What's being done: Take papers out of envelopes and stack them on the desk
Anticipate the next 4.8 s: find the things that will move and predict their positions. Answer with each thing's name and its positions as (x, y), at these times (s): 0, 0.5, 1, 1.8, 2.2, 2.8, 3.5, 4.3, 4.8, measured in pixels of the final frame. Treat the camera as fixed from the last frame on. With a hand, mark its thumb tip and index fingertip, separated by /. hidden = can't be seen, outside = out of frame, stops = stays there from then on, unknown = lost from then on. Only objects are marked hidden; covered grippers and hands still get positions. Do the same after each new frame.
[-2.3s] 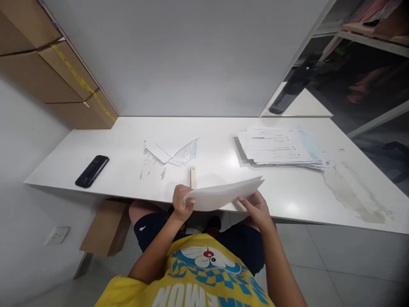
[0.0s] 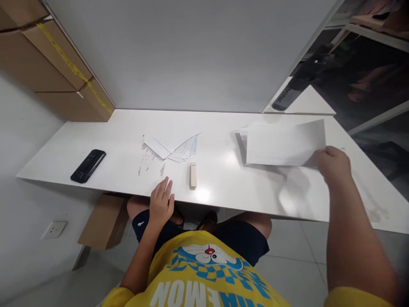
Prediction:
printed invoice papers with QR code: hidden (172, 141) (175, 146) (188, 191) (189, 189) (199, 195) (209, 194) (205, 217) (209, 213)
left hand: (172, 196)/(172, 181) (172, 163)/(166, 149) (168, 162)/(170, 161) (156, 190)/(155, 190) (160, 185)/(151, 174) (166, 197)/(152, 186) (171, 191)/(170, 190) (185, 209)/(184, 208) (188, 206)/(186, 206)

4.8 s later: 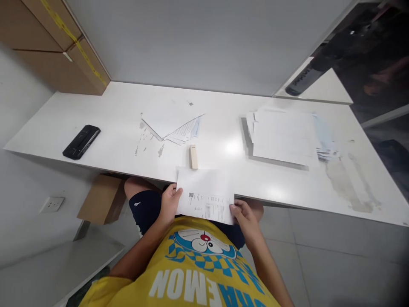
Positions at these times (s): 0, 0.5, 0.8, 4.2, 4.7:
printed invoice papers with QR code: (205, 195) (216, 193) (221, 189) (304, 133) (304, 133)
blank white paper sheets: (284, 136) (284, 136) (284, 136) (248, 197) (240, 189)
left hand: (184, 187)/(182, 188) (180, 189)/(176, 184) (188, 194)/(184, 187) (283, 127)/(261, 115) (180, 135)/(178, 124)
right hand: (232, 204)/(232, 203) (243, 194)/(245, 190) (246, 192)/(249, 189) (267, 202)/(257, 195) unknown

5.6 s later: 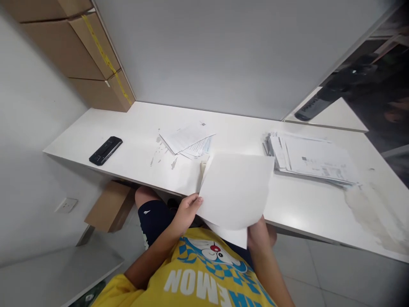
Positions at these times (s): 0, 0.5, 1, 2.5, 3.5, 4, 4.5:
blank white paper sheets: (235, 191) (258, 192) (245, 201) (227, 200) (289, 169) (313, 157) (312, 158)
left hand: (205, 196)/(204, 206) (214, 191)/(212, 194) (213, 190)/(214, 192) (182, 190)/(184, 185) (200, 173)/(210, 171) (180, 148)/(184, 146) (183, 155)/(187, 154)
right hand: (244, 205)/(240, 201) (277, 200)/(275, 189) (251, 204)/(253, 198) (251, 215)/(251, 210) unknown

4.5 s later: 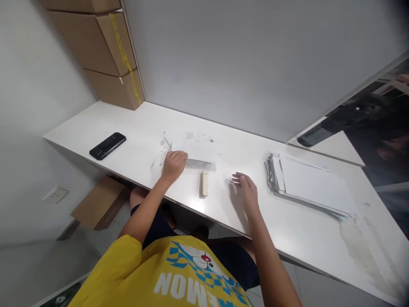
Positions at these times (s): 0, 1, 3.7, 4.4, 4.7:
papers printed with a table: (195, 153) (209, 196) (305, 183) (308, 181) (310, 180)
printed forms with grey text block: (197, 137) (197, 137) (202, 149) (199, 149) (204, 157)
left hand: (186, 162)/(191, 161) (175, 195)/(184, 192) (179, 157)/(185, 152) (178, 159)/(185, 155) (192, 165)/(202, 163)
right hand: (240, 174)/(232, 174) (227, 201)/(225, 200) (315, 182)/(339, 195) unknown

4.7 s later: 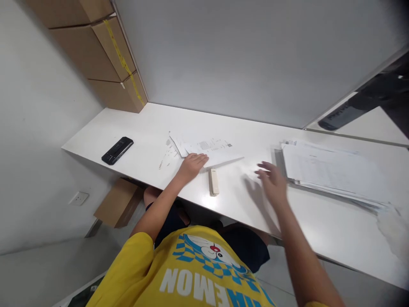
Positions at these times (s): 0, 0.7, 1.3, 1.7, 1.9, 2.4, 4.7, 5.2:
printed forms with grey text block: (211, 153) (226, 201) (224, 206) (225, 201) (227, 202) (232, 209) hidden hidden
plain white paper sheets: hidden hidden hidden (184, 129) (191, 143) (196, 145) stops
left hand: (200, 163)/(210, 160) (193, 210)/(197, 199) (202, 201)/(198, 211) (166, 139)/(166, 146) (169, 140)/(169, 146) (209, 213)/(212, 209) (213, 205)/(223, 200) (193, 174)/(196, 158)
right hand: (260, 167)/(261, 161) (244, 216)/(246, 203) (244, 220)/(249, 204) (244, 217)/(252, 202) (241, 219)/(251, 203) (239, 222)/(261, 207) unknown

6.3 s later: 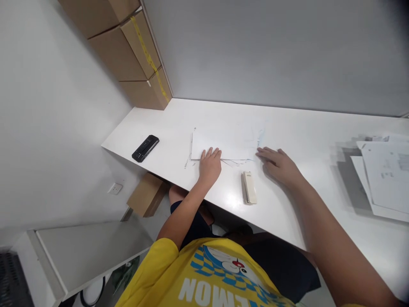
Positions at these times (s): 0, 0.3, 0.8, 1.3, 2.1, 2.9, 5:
plain white paper sheets: (225, 143) (227, 147) (239, 151) (243, 160) (281, 226) (265, 231) hidden
left hand: (217, 159)/(222, 153) (221, 164)/(226, 162) (229, 167)/(238, 162) (228, 167)/(244, 162) (210, 192)/(218, 176) (223, 214)/(226, 206) (221, 161)/(224, 147)
right hand: (266, 163)/(255, 159) (266, 161)/(259, 153) (266, 157)/(278, 141) (268, 151)/(266, 154) (293, 225)/(289, 219) (298, 241)/(290, 228) unknown

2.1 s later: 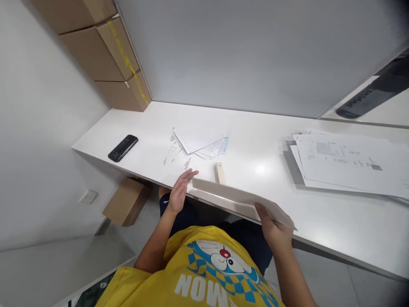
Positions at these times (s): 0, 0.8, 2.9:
plain white paper sheets: (240, 200) (232, 210) hidden
left hand: (184, 182)/(193, 168) (197, 203)/(201, 197) (196, 157)/(198, 145)
right hand: (253, 204)/(251, 201) (259, 218)/(254, 210) unknown

